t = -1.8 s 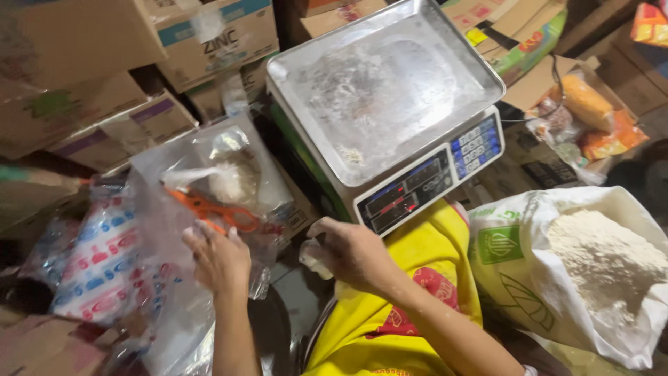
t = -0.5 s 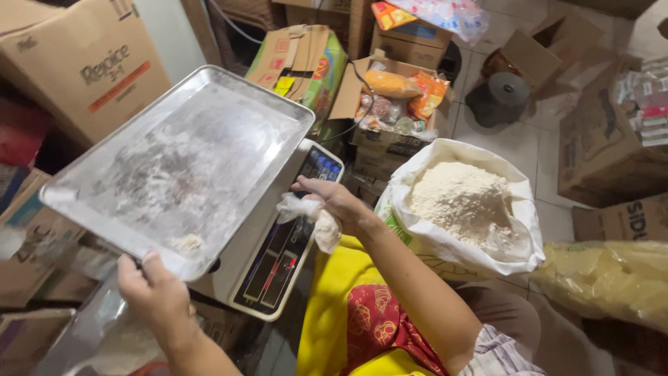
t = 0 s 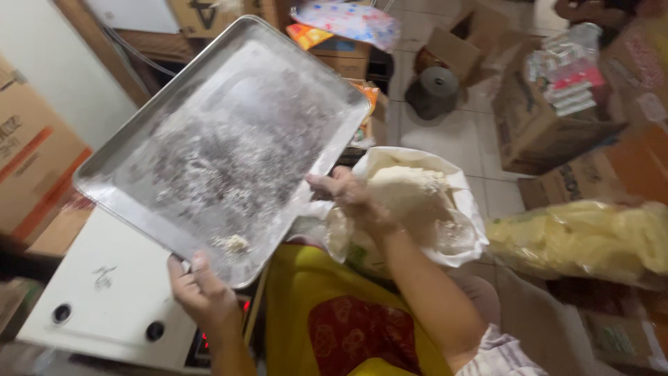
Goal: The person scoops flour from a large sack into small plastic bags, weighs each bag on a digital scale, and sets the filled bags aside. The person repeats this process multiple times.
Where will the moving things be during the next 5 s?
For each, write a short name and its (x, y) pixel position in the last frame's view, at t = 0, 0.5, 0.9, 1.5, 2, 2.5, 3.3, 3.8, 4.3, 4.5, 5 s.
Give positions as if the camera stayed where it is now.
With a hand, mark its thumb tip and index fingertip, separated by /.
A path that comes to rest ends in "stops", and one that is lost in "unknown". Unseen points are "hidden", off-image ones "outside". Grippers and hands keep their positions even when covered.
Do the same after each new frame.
metal scale tray: (222, 149) (465, 68) (526, 51) (558, 70) (565, 79) (567, 82) (556, 85) (553, 86) (469, 68) (337, 101) (137, 241)
small plastic bag with flour: (332, 228) (472, 173) (493, 169) (508, 179) (505, 184) (508, 187) (505, 188) (495, 188) (442, 183) (371, 181) (229, 273)
left hand: (199, 253)/(199, 247) (374, 162)/(360, 146) (421, 167)/(443, 129) (423, 178)/(436, 161) (414, 175)/(442, 155) (407, 143)/(434, 125) (416, 157)/(439, 142) (402, 160)/(435, 138) (326, 160)/(328, 145) (247, 207)/(246, 188) (118, 360)/(113, 348)
right hand: (328, 182)/(320, 182) (488, 127)/(481, 141) (524, 124)/(511, 148) (545, 139)/(536, 142) (547, 153)/(541, 155) (550, 156)/(541, 163) (541, 157)/(532, 168) (537, 158)/(532, 162) (468, 133)/(468, 136) (372, 141)/(376, 155) (198, 240)/(197, 242)

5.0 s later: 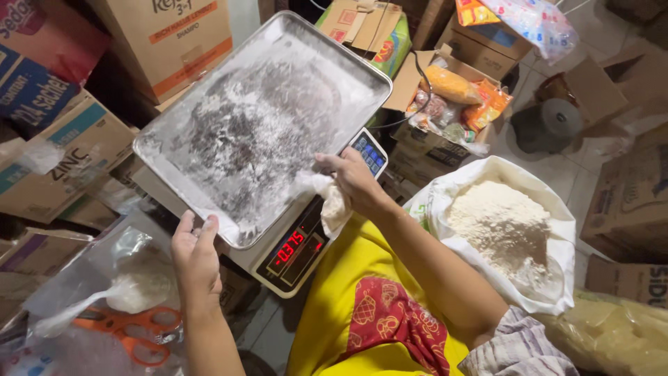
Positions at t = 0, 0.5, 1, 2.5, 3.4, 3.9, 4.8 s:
metal scale tray: (265, 127) (245, 143) (243, 136) (245, 143) stops
small plastic bag with flour: (330, 202) (326, 207) (326, 190) (414, 276) (425, 282) (454, 271) (457, 303)
left hand: (214, 217)/(211, 204) (207, 224)/(198, 214) (201, 219)/(188, 212) (414, 288)/(411, 264) (422, 299)/(433, 278) (454, 278)/(458, 263) (451, 307)/(456, 295)
right hand: (322, 158)/(317, 158) (308, 162)/(305, 175) (319, 147)/(315, 152) (422, 284)/(421, 266) (431, 287)/(423, 292) (465, 269)/(467, 261) (457, 293)/(464, 280)

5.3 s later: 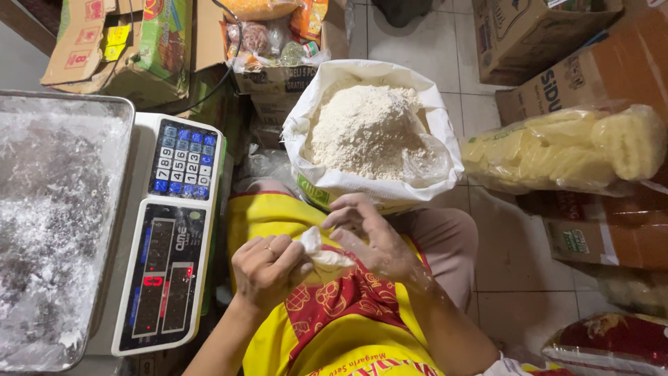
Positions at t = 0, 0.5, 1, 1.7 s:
small plastic bag with flour: (324, 256) (322, 275) (291, 271) (268, 237)
left hand: (317, 259)/(297, 255) (294, 269)/(302, 262) (273, 273)/(273, 268) (244, 242)/(247, 244)
right hand: (337, 235)/(334, 211) (342, 246)/(332, 225) (333, 228)/(337, 202) (322, 251)/(311, 215)

